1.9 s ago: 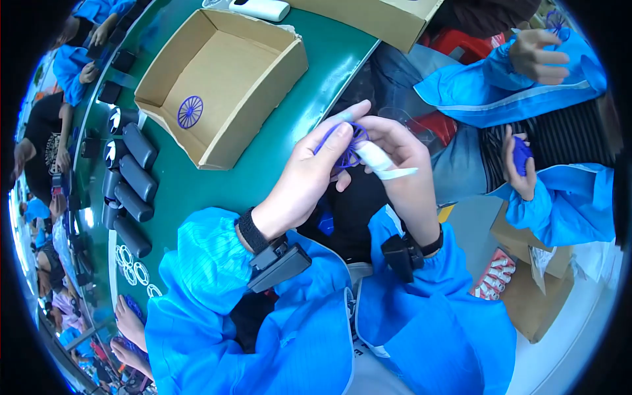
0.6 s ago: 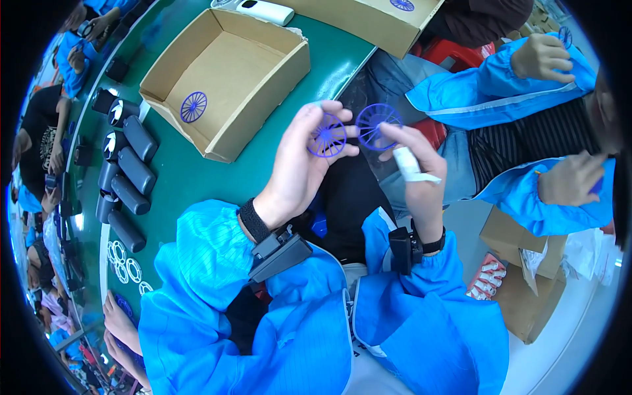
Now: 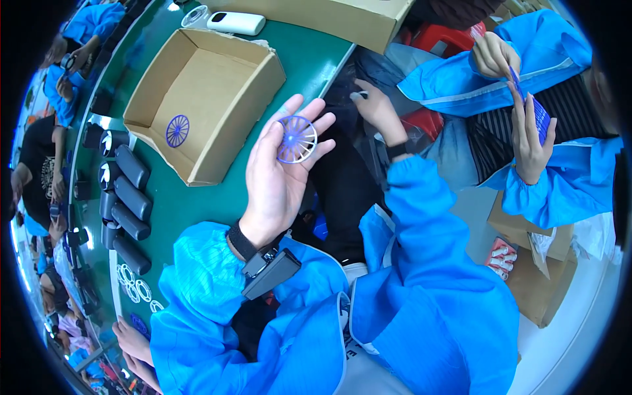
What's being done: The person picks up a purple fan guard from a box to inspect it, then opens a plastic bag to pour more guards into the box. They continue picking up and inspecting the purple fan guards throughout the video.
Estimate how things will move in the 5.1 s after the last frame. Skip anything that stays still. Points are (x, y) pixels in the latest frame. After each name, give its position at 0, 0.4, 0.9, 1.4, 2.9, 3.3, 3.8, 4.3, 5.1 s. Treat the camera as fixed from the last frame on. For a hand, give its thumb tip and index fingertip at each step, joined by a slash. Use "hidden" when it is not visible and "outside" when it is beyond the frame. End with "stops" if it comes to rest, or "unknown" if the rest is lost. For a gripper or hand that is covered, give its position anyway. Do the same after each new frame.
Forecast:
purple fan guard: (295, 139) (306, 143) (341, 138) (341, 139) hidden hidden hidden hidden hidden
purple fan guard: (178, 130) (178, 130) (178, 130) (178, 130) (178, 131) (178, 103) (320, 133) (324, 135) (327, 138)
left hand: (270, 121)/(295, 99) (280, 121)/(310, 96) (330, 147)/(345, 126) (331, 143)/(343, 121) (320, 138)/(335, 138) (314, 137)/(330, 135) (309, 138)/(307, 136) (313, 139)/(311, 138) (311, 137)/(309, 128)
right hand: (357, 91)/(353, 82) (346, 150)/(336, 129) (366, 155)/(358, 141) (379, 155)/(364, 133) (180, 118)/(175, 117) (193, 97)/(182, 90) (339, 143)/(330, 109) (344, 151)/(351, 113) (350, 146)/(346, 118)

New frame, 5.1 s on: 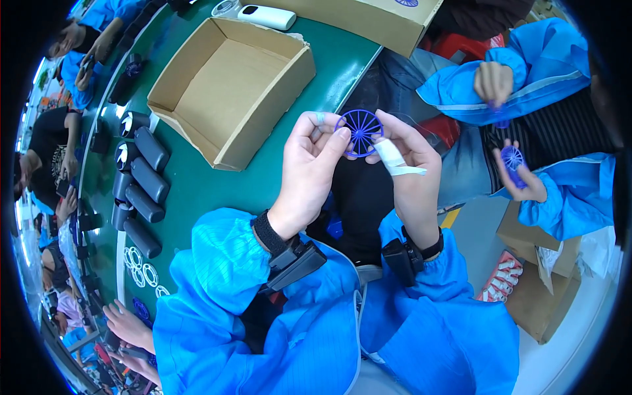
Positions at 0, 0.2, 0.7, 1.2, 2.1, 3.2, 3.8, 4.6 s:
purple fan guard: (359, 132) (361, 133) (398, 164) hidden hidden hidden hidden hidden
small cardboard box: (232, 91) (232, 91) (232, 91) (232, 91) (232, 91) (245, 99) (235, 126) (230, 110)
left hand: (345, 129)/(343, 121) (349, 132)/(345, 123) (357, 150)/(364, 148) (378, 184)/(382, 187) (385, 210)/(387, 201) (217, 32)/(221, 24) (225, 40)/(232, 36) (358, 233)/(366, 226)
right hand: (381, 142)/(379, 115) (386, 144)/(381, 118) (399, 163)/(396, 159) (332, 164)/(333, 140) (343, 152)/(350, 127) (337, 152)/(343, 128) (338, 148)/(344, 125) (404, 158)/(401, 149)

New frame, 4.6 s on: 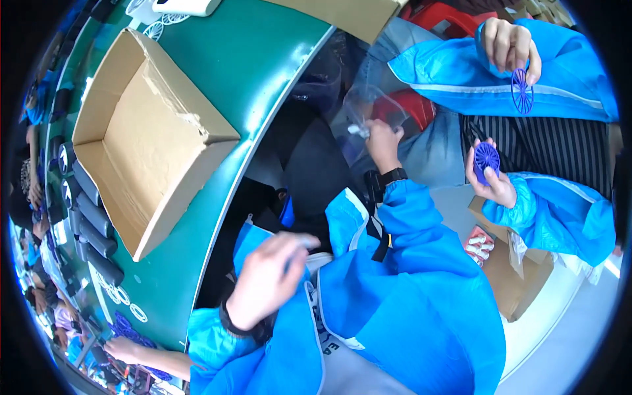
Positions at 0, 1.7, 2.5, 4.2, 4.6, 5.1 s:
clear plastic bag: (375, 117) hidden hidden hidden (31, 176) hidden
bunch of purple fan guards: hidden (108, 286) (69, 297) (140, 137) stops

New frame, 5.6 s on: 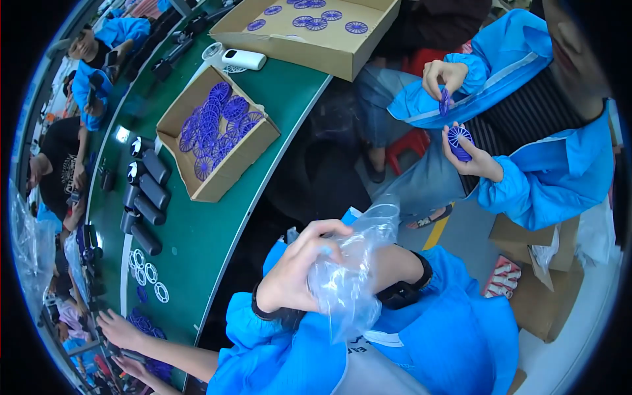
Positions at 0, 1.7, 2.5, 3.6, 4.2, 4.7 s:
small cardboard box: (217, 133) (217, 133) (217, 133) (233, 118) (231, 116) (201, 115)
bunch of purple fan guards: (217, 128) (217, 128) (217, 128) (217, 128) (242, 124) (211, 84)
right hand: (341, 292)/(325, 275) (239, 235)/(221, 215) (281, 183)/(266, 161) (246, 109)/(233, 96) (261, 124)/(242, 121) (213, 84)/(213, 70)

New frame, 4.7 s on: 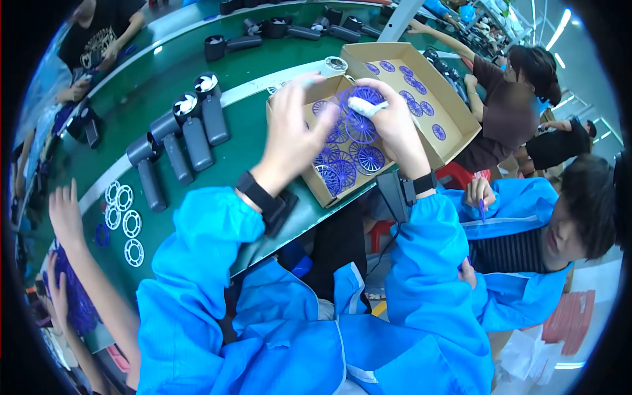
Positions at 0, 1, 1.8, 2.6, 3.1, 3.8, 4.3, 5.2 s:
bunch of purple fan guards: (359, 111) (336, 119) (355, 149) (384, 163) (380, 158) (371, 151) (346, 140) (368, 168)
purple fan guard: hidden hidden (371, 154) (372, 160) (377, 164) (374, 166) (390, 155) (392, 163)
left hand: (325, 108)/(313, 80) (311, 97)/(318, 87) (336, 118)/(342, 113) (354, 132)/(360, 125) (377, 149)/(356, 129) (372, 149)/(349, 129) (338, 127)/(327, 110) (358, 136)/(366, 137)
right hand: (346, 105)/(348, 90) (323, 126)/(347, 87) (387, 156)/(403, 134) (373, 179)/(372, 168) (389, 179)/(390, 158) (390, 182)/(392, 161) (400, 179)/(401, 156) (396, 177)/(400, 174)

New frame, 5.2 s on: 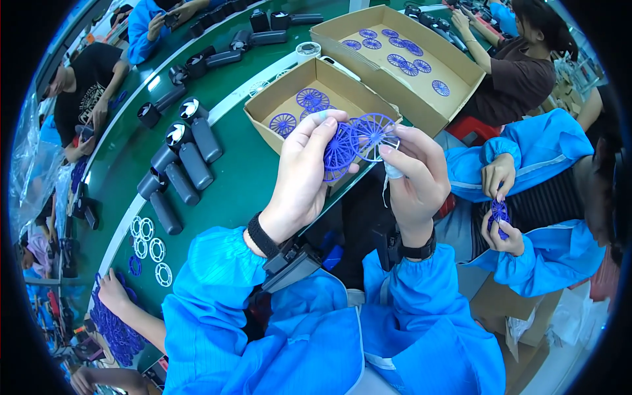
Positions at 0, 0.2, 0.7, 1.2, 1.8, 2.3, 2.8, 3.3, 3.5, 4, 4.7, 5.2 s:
bunch of purple fan guards: (336, 150) (335, 153) (335, 158) (341, 164) (336, 154) (341, 160) (229, 113) (253, 129) (252, 125) (261, 131) (276, 141) (279, 139)
pair of gray handheld fans: hidden hidden hidden hidden hidden hidden (145, 99) (173, 91) (168, 97) (192, 210) (226, 228) (226, 228)
pair of gray handheld fans: hidden hidden hidden hidden hidden hidden (240, 49) (240, 49) (240, 49) (240, 49) (242, 53) (229, 65)
left hand: (332, 117)/(343, 116) (341, 120)/(350, 116) (353, 127)/(357, 127) (356, 134)/(360, 134) (339, 134)/(340, 119) (363, 159)/(351, 138) (231, 99)/(232, 94) (253, 118)/(251, 116) (254, 114)/(255, 113) (271, 136)/(271, 129) (272, 131)/(277, 131) (274, 131)/(279, 131)
right hand: (384, 151)/(386, 146) (391, 149)/(395, 139) (413, 142)/(412, 122) (403, 156)/(399, 130) (399, 168)/(397, 160) (370, 168)/(368, 155) (246, 56)/(238, 47) (192, 90)/(181, 75) (186, 99)/(180, 81) (212, 184)/(179, 186) (263, 49)/(260, 46) (222, 82)/(231, 69)

